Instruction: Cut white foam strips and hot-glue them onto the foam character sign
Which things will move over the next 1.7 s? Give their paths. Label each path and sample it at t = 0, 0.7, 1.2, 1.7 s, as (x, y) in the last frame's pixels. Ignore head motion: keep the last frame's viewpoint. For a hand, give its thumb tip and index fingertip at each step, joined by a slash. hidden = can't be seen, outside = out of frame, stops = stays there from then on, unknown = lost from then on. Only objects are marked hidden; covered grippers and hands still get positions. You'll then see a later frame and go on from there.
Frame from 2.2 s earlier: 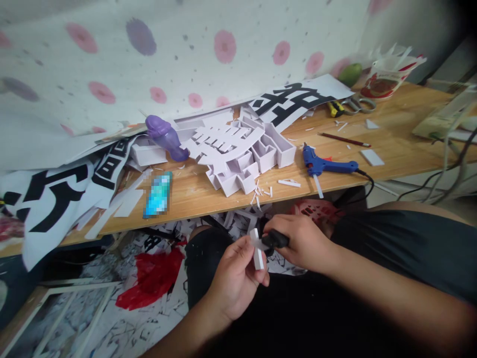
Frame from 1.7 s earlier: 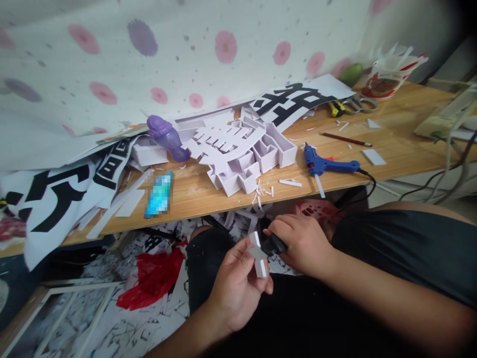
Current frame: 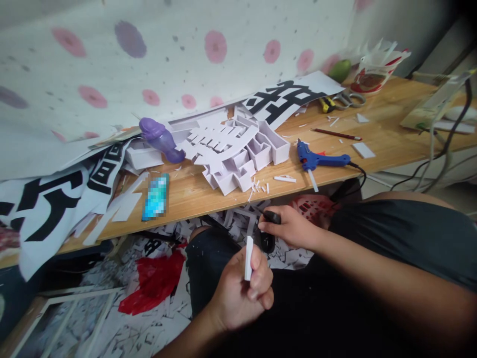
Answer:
small white foam strip: (249, 259) (254, 246) stops
long black-handled knife: (273, 218) (276, 221) (268, 235) (278, 223)
left hand: (256, 255)/(255, 269) (254, 234)/(259, 251) (250, 231)/(250, 240) (263, 241)/(259, 247)
right hand: (261, 225)/(264, 228) (264, 230)/(263, 229) (268, 226)/(271, 229) (257, 224)/(255, 224)

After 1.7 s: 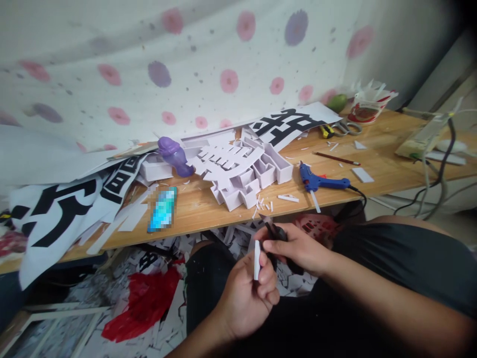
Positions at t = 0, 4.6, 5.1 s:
small white foam strip: (256, 261) (224, 170) hidden
long black-handled knife: (282, 242) (375, 161) (375, 161)
left hand: (267, 259)/(262, 265) (230, 170)/(231, 172) (234, 176)/(236, 181)

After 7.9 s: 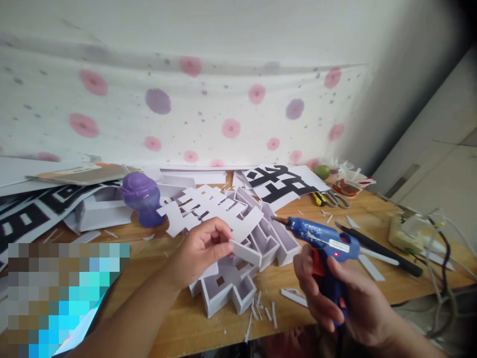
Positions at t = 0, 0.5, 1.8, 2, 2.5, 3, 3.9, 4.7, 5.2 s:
small white foam strip: (245, 253) (294, 290) outside outside outside outside (246, 333) (260, 321) (264, 330)
blue hot glue gun: (323, 245) (371, 313) outside outside outside outside outside (368, 353) outside
left hand: (230, 244)/(229, 240) (292, 301)/(287, 308) outside outside outside outside (241, 357)/(227, 342) (256, 346)/outside (260, 355)/outside
right hand: (326, 259)/(312, 277) (377, 336)/outside outside outside outside outside outside outside outside

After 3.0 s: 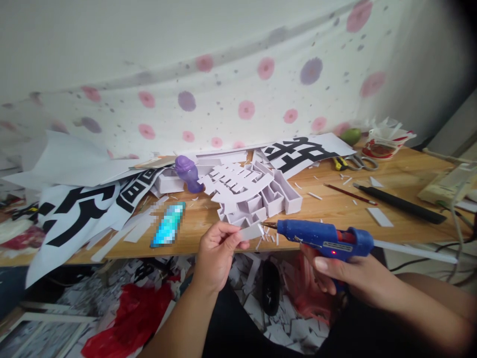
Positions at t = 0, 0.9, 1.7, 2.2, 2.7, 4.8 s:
small white foam strip: (250, 233) (242, 221) (251, 220) (253, 223) (253, 223) (246, 219)
blue hot glue gun: (328, 241) (336, 240) (318, 237) (321, 239) (320, 241) hidden
left hand: (241, 235)/(237, 233) (238, 227)/(233, 224) (248, 228)/(247, 236) (250, 231)/(248, 239) (250, 232)/(249, 239) (242, 229)/(241, 237)
right hand: (313, 262)/(315, 272) (320, 260)/(327, 279) (298, 253)/(301, 252) (298, 254)/(304, 257) (298, 255)/(307, 259) unknown

